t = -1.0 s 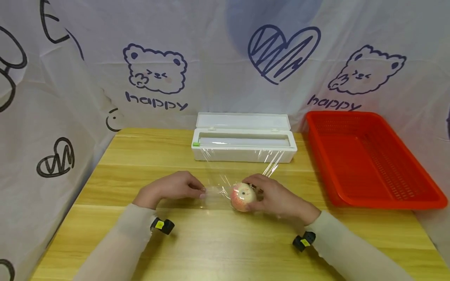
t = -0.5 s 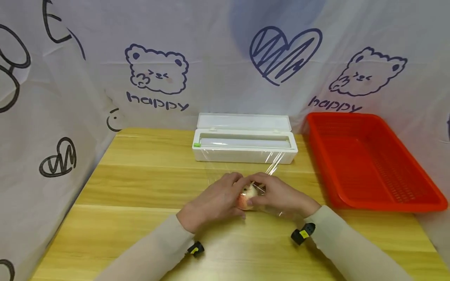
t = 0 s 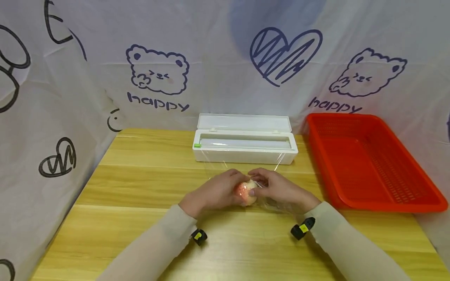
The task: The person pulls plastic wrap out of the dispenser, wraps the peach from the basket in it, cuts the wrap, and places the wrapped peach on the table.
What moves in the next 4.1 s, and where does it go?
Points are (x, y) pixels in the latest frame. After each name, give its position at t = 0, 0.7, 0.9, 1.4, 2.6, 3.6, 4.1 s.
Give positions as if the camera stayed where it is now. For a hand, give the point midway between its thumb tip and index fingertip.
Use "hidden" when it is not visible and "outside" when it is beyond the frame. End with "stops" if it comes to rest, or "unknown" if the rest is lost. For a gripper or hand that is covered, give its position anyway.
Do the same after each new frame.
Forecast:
pink and yellow peach: (245, 193) (245, 184) (246, 182) (246, 175) (246, 168) stops
clear plastic wrap sheet: (245, 171) (245, 170) (247, 168) (247, 170) (246, 166) (241, 169) (221, 172)
left hand: (245, 188) (243, 178) (242, 176) (242, 173) (245, 168) (230, 162) (200, 144)
right hand: (246, 180) (246, 183) (246, 182) (243, 175) (246, 168) (244, 167) (234, 153)

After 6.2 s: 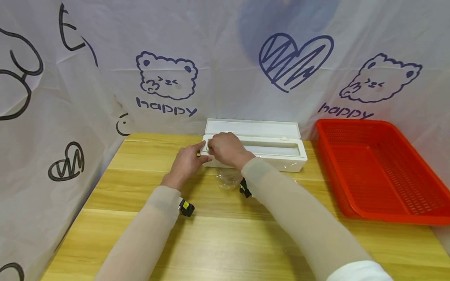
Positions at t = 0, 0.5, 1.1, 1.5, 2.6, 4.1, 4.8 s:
pink and yellow peach: (252, 176) (252, 176) (252, 176) (252, 176) (252, 176) (249, 190) (246, 201)
clear plastic wrap sheet: (229, 179) (229, 179) (229, 179) (229, 179) (229, 179) (247, 188) (240, 202)
left hand: (208, 148) (208, 148) (208, 148) (208, 148) (207, 148) (219, 176) (203, 178)
right hand: (210, 151) (228, 152) (257, 154) (279, 155) (296, 154) (246, 186) (244, 195)

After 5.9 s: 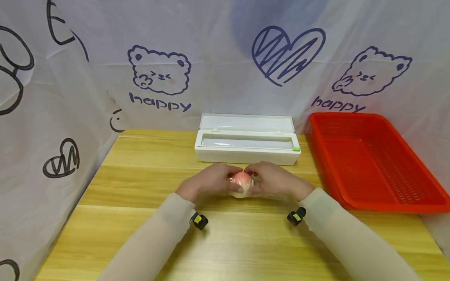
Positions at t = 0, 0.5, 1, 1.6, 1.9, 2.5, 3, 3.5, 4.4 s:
pink and yellow peach: (241, 184) (240, 186) (241, 195) (218, 185) (217, 182) (219, 183) (223, 185) (228, 189) (245, 192)
clear plastic wrap sheet: (241, 185) (240, 187) (248, 195) (235, 183) (233, 178) (235, 178) (239, 180) (242, 185) (250, 191)
left hand: (242, 180) (238, 182) (238, 192) (222, 186) (220, 182) (220, 183) (225, 184) (230, 188) (243, 192)
right hand: (242, 182) (241, 183) (249, 186) (268, 160) (266, 173) (274, 171) (271, 154) (269, 158) (258, 163)

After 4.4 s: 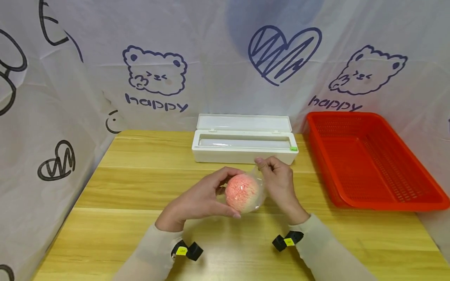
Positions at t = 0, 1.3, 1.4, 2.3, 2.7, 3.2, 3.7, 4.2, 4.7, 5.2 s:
pink and yellow peach: (242, 193) (253, 200) (251, 196) (245, 181) (246, 179) (244, 184) (243, 184) (244, 186) (247, 183) (247, 178)
clear plastic wrap sheet: (247, 191) (253, 201) (251, 197) (245, 182) (246, 180) (244, 185) (243, 185) (244, 187) (245, 186) (246, 179)
left hand: (241, 192) (247, 198) (246, 194) (242, 181) (245, 179) (235, 165) (231, 165) (234, 166) (237, 163) (245, 177)
right hand: (255, 163) (235, 184) (236, 184) (252, 162) (254, 158) (250, 162) (246, 161) (245, 163) (250, 162) (253, 157)

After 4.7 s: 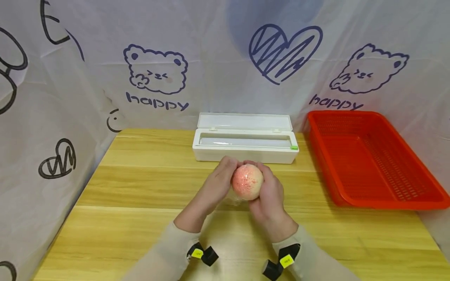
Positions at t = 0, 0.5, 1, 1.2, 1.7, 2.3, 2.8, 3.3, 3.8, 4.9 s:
pink and yellow peach: (247, 182) (248, 177) (244, 187) (243, 188) (261, 174) (255, 178) (258, 184) (259, 180) (261, 177) (257, 181)
clear plastic wrap sheet: (245, 185) (246, 178) (237, 193) (241, 190) (245, 171) (240, 174) (242, 177) (244, 173) (244, 171) (240, 177)
left hand: (238, 162) (245, 176) (238, 183) (238, 183) (205, 154) (213, 160) (206, 153) (215, 160) (205, 156) (209, 155)
right hand: (250, 160) (253, 156) (236, 177) (235, 182) (253, 169) (248, 173) (251, 176) (253, 170) (254, 170) (250, 176)

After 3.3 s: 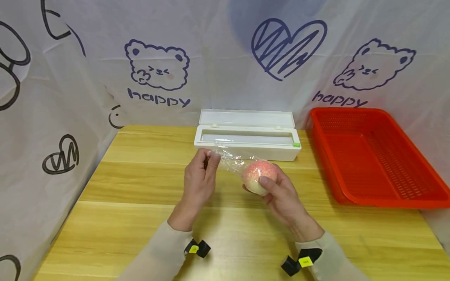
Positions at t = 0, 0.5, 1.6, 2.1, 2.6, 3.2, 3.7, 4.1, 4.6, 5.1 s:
pink and yellow peach: (260, 177) (263, 175) (258, 179) (258, 180) (255, 179) (249, 179) (244, 181) (240, 182) (241, 183) (246, 180)
clear plastic wrap sheet: (245, 170) (245, 168) (242, 175) (242, 176) (242, 177) (243, 179) (241, 181) (238, 183) (239, 184) (242, 182)
left hand: (216, 157) (206, 153) (210, 152) (216, 157) (216, 156) (225, 162) (231, 163) stops
right hand: (254, 168) (256, 167) (251, 173) (252, 174) (252, 171) (249, 169) (247, 172) (247, 173) (238, 166) (242, 166)

